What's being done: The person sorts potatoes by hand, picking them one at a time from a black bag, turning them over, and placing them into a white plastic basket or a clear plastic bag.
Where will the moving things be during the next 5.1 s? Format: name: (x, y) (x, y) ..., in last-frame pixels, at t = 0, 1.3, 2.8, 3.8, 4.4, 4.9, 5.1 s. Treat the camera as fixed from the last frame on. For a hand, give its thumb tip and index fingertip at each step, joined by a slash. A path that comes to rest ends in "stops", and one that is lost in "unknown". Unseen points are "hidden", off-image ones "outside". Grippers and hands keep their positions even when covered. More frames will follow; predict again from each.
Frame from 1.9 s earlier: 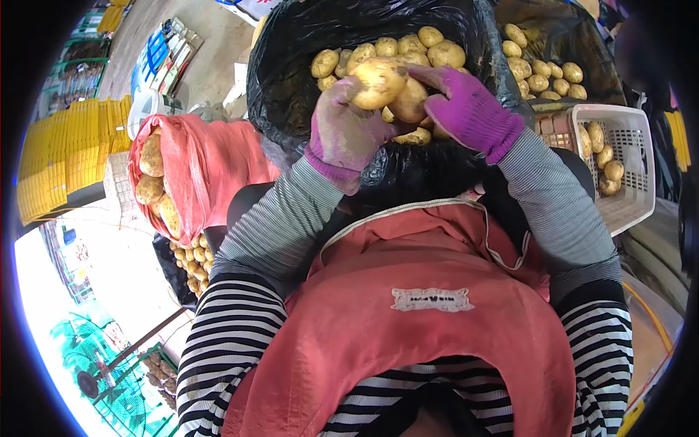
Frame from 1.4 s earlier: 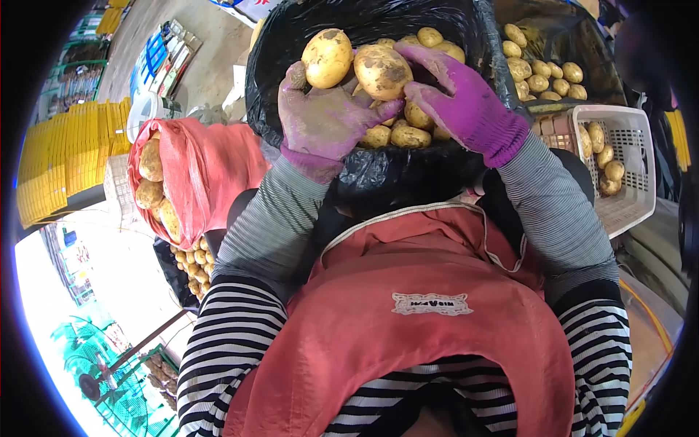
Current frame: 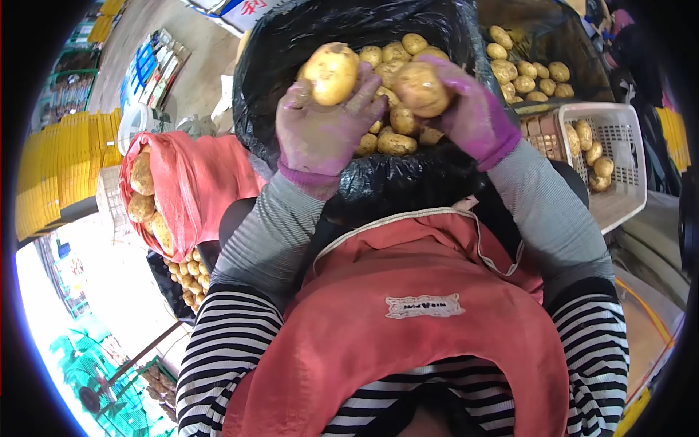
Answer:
long yellow potato: hidden hidden (368, 79) (361, 101) (400, 87) (488, 42) (538, 42)
left hand: (299, 80)/(353, 65) (171, 298)/(163, 303) (339, 48)/(376, 56) (330, 73)/(337, 62) (414, 120)/(372, 51) (331, 77)/(332, 78) (369, 83)/(362, 95)
right hand: (449, 67)/(422, 57) (518, 20)/(489, 18) (482, 23)/(458, 13) (386, 86)/(356, 80) (427, 58)/(384, 60) (516, 32)/(473, 27) (562, 51)/(534, 45)

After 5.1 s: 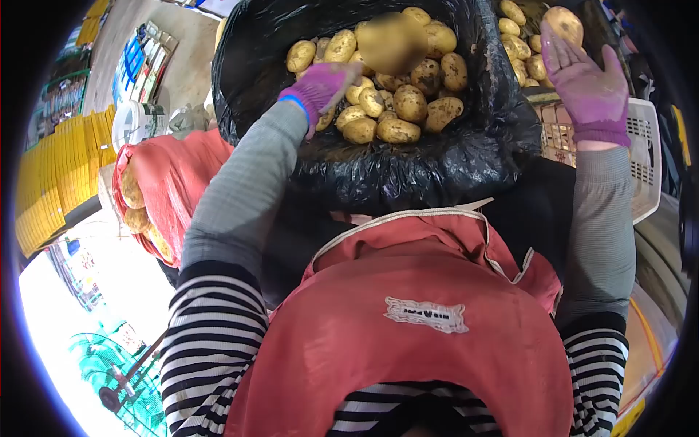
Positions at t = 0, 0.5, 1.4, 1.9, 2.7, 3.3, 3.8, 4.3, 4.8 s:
speckled oval potato: hidden (375, 102) (330, 93) (347, 93) (353, 86) (354, 85) (355, 76) (406, 71) (564, 33)
left hand: (361, 70)/(356, 82) (386, 100)/(384, 86) (315, 115)/(305, 64) (317, 114)/(333, 55) (326, 118)/(331, 62) (326, 112)/(336, 67) (331, 108)/(328, 59) (345, 84)/(343, 61) (412, 104)/(404, 84)
right hand: (592, 43)/(558, 31) outside (345, 111)/(345, 65) (386, 67)/(368, 50) (364, 91)/(362, 60) (361, 88)/(362, 54) (381, 60)/(359, 51) (444, 69)/(410, 32) (583, 46)/(554, 33)

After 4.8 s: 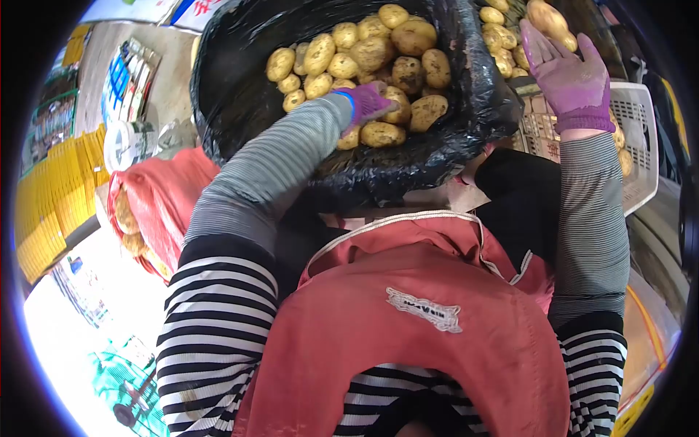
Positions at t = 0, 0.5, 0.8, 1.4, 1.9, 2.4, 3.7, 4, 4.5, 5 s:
round dirt-spotted potato: (395, 106) (384, 79) (320, 106) (322, 141) (312, 114) (337, 120) hidden hidden hidden hidden
oval blemished potato: (382, 134) (382, 134) (382, 134) (382, 134) (382, 134) (382, 134) (352, 94) (309, 142) (352, 165) (321, 127)
left hand: (394, 106)/(385, 85) (368, 79)/(393, 52) (308, 120)/(311, 49) (293, 152)/(317, 74) (337, 153)/(296, 58) (350, 154)/(314, 65) (332, 51)/(381, 69) (237, 93)/(320, 71) (306, 121)/(364, 101) (274, 103)/(324, 89)
right hand: (570, 34)/(538, 21) (499, 6)/outside (352, 116)/(349, 69) (359, 76)/(347, 42) (351, 87)/(347, 48) (372, 86)/(346, 56) outside (327, 162)/(312, 135) (324, 123)/(311, 59) (335, 128)/(325, 71)

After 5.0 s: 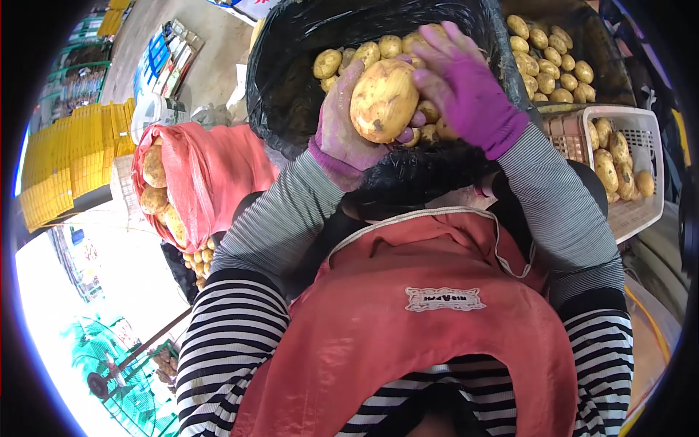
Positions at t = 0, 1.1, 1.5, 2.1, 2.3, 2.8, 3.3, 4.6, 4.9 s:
oval blemished potato: (384, 101) (557, 38) hidden hidden hidden hidden hidden hidden hidden
oval yellow potato with dirt flecks: (383, 135) (383, 135) (386, 119) (394, 64) (381, 73) (393, 74) (421, 74) hidden hidden
large oblong potato: (365, 55) (365, 55) (365, 55) hidden hidden hidden hidden (384, 47) (384, 64)
left hand: (352, 70)/(396, 67) (378, 70)/(383, 66) (400, 145)/(395, 132) (354, 41)/(389, 35) (331, 52)/(371, 40) (364, 81)/(360, 43) (378, 77)/(359, 34) (374, 26)/(398, 31) (353, 41)/(395, 29)
right hand: (402, 99)/(398, 54) (577, 45)/(548, 28) (559, 15)/(524, 9) (459, 44)/(446, 36) (410, 78)/(405, 68) (432, 85)/(416, 44) (462, 52)/(435, 41) (526, 17)/(503, 6) (385, 134)/(358, 97)

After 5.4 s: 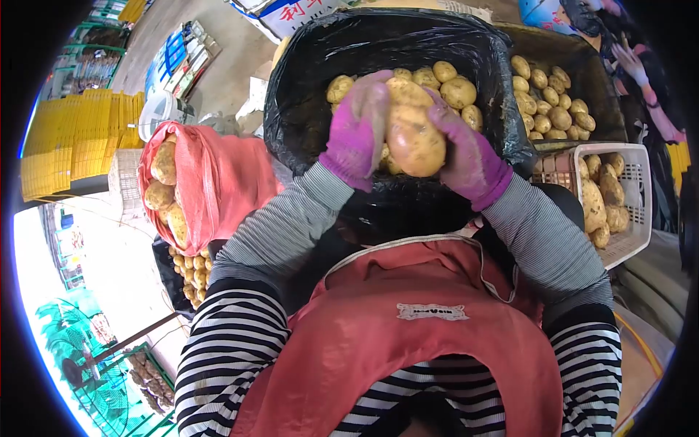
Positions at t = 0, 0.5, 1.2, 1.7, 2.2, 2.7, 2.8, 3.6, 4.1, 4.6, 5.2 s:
large oblong potato: (413, 133) (431, 101) (449, 126) (631, 175) hidden hidden hidden hidden hidden hidden hidden
large smooth oval potato: (340, 90) (340, 90) hidden hidden hidden (344, 82) (343, 81) (381, 102) (374, 112) (417, 108) (434, 114)
left hand: (387, 92)/(387, 75) (410, 94)/(397, 65) (410, 106)/(411, 87) (382, 84)/(385, 76) (338, 65)/(341, 62) (350, 95)/(345, 78) (352, 98)/(352, 78) (385, 92)/(392, 86) (353, 93)/(383, 79) (395, 106)/(392, 81) (423, 133)/(407, 84)
right hand: (434, 103)/(406, 92) (467, 79)/(433, 85) (470, 104)/(432, 107) (648, 196)/(636, 171) (642, 163)/(636, 152) (528, 80)/(507, 70) (521, 71)/(503, 71) (493, 86)/(484, 74) (422, 133)/(422, 83) (447, 97)/(424, 89) (478, 86)/(454, 82)

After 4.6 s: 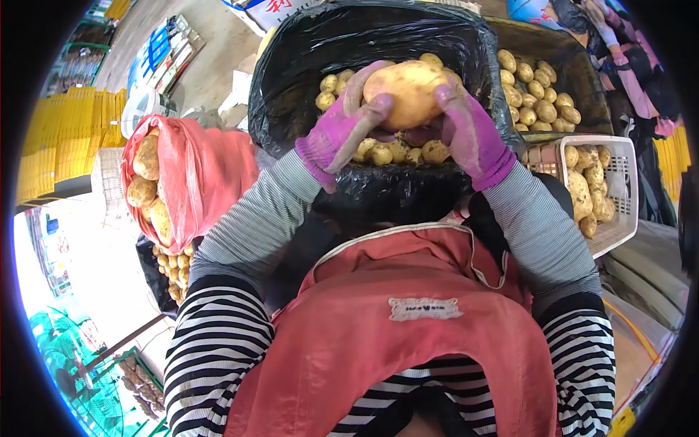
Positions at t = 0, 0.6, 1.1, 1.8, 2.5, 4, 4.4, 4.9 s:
large smooth oval potato: (407, 95) (425, 101) (425, 101) hidden hidden hidden hidden hidden
rough yellow potato: hidden hidden hidden hidden (396, 80) (630, 141) hidden hidden
left hand: (386, 91)/(381, 69) (415, 118)/(398, 72) (411, 105)/(406, 78) (387, 96)/(382, 84) (387, 60)/(408, 77) (388, 73)/(384, 60) (379, 82)/(380, 72) (424, 85)/(418, 80)
right hand: (439, 84)/(415, 77) (470, 74)/(444, 70) (465, 86)/(445, 74) (588, 94)/(558, 76) (558, 63)/(527, 48) (649, 163)/(636, 132) (607, 230)/(612, 224) (575, 78)/(553, 59)

